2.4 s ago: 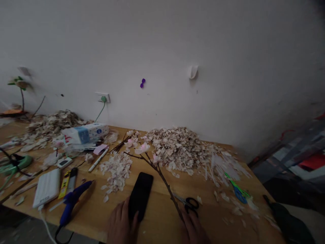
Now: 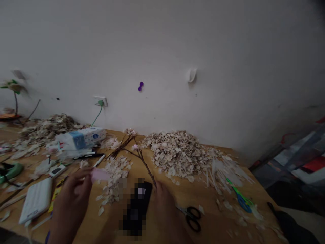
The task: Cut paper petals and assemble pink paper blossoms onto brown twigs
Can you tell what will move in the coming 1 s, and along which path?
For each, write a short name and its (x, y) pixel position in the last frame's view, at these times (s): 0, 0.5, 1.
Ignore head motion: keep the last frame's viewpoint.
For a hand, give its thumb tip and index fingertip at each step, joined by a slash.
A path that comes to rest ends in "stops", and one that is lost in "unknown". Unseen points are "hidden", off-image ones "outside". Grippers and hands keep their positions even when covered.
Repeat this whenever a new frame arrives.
brown twig with pink blossom: (144, 163) (142, 161) (150, 170)
pink paper strip: (101, 175) (132, 200) (166, 226)
right hand: (157, 187)/(154, 183) (153, 180)/(151, 178) (173, 241)/(171, 223)

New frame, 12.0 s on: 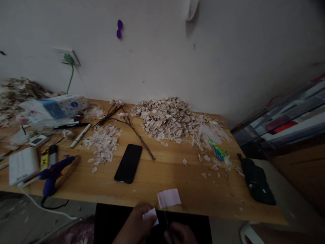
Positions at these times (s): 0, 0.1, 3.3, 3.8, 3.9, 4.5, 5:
pink paper strip: (150, 217) (151, 220) (158, 198) stops
black-handled scissors: hidden (181, 208) hidden hidden hidden (160, 236) (162, 237)
left hand: (159, 213)/(154, 220) (159, 210)/(156, 218) (148, 212)/(154, 203) (148, 211)/(155, 203) (148, 211)/(155, 203) (147, 211)/(153, 206) (148, 211)/(154, 207)

